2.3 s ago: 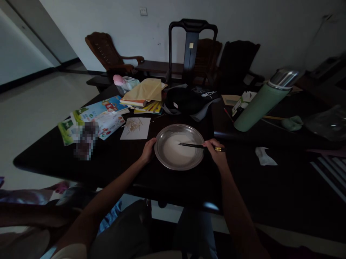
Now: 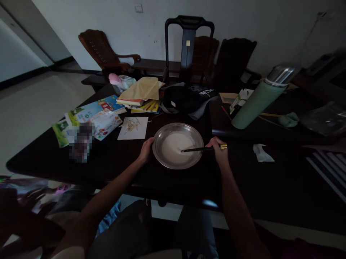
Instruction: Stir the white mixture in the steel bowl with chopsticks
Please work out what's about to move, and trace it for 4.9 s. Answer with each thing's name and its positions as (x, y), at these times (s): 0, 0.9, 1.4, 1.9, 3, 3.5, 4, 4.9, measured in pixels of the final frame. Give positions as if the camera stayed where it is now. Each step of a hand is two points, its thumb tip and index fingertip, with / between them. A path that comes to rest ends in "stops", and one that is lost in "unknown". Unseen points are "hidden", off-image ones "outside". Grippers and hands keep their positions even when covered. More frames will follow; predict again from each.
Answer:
pair of black chopsticks with gold bands: (205, 149) (195, 149) (202, 145) (201, 150) (202, 150) (197, 146) (205, 145) (204, 149)
right hand: (208, 138)/(206, 148) (202, 141)/(200, 148) (206, 139)/(204, 146) (207, 139)/(205, 148) (205, 140)/(203, 148) (202, 141)/(201, 147) (208, 139)/(205, 147) (207, 139)/(205, 148)

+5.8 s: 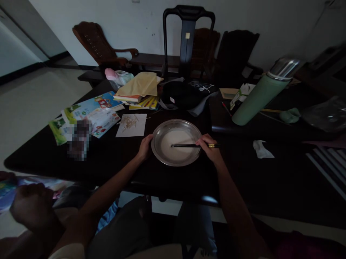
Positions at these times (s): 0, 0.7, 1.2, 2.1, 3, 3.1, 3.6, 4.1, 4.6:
pair of black chopsticks with gold bands: (195, 145) (199, 146) (198, 142) (205, 144) (203, 146) (196, 144) (200, 142) (206, 143) (203, 146)
right hand: (201, 139)/(199, 146) (204, 137)/(202, 145) (203, 137)/(201, 144) (209, 135)/(206, 144) (207, 136)/(204, 144) (202, 138)/(200, 144) (204, 136)/(202, 143) (210, 134)/(206, 143) (208, 136)/(205, 145)

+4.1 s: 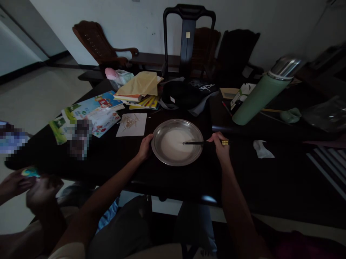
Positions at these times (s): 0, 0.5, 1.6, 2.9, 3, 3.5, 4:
pair of black chopsticks with gold bands: (206, 143) (204, 145) (206, 145) (196, 145) (200, 142) (206, 144) (201, 146)
right hand: (210, 134)/(207, 143) (208, 135)/(205, 145) (210, 135)/(206, 145) (202, 138)/(200, 145) (206, 136)/(203, 143) (211, 134)/(207, 144) (206, 136)/(204, 145)

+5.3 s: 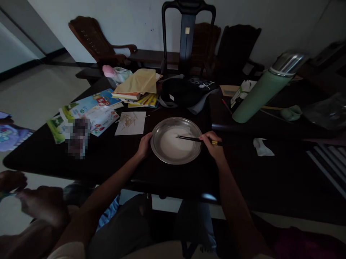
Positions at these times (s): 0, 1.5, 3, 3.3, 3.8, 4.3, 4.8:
pair of black chopsticks with gold bands: (199, 140) (197, 141) (197, 141) (197, 144) (203, 139) (206, 143) (197, 143)

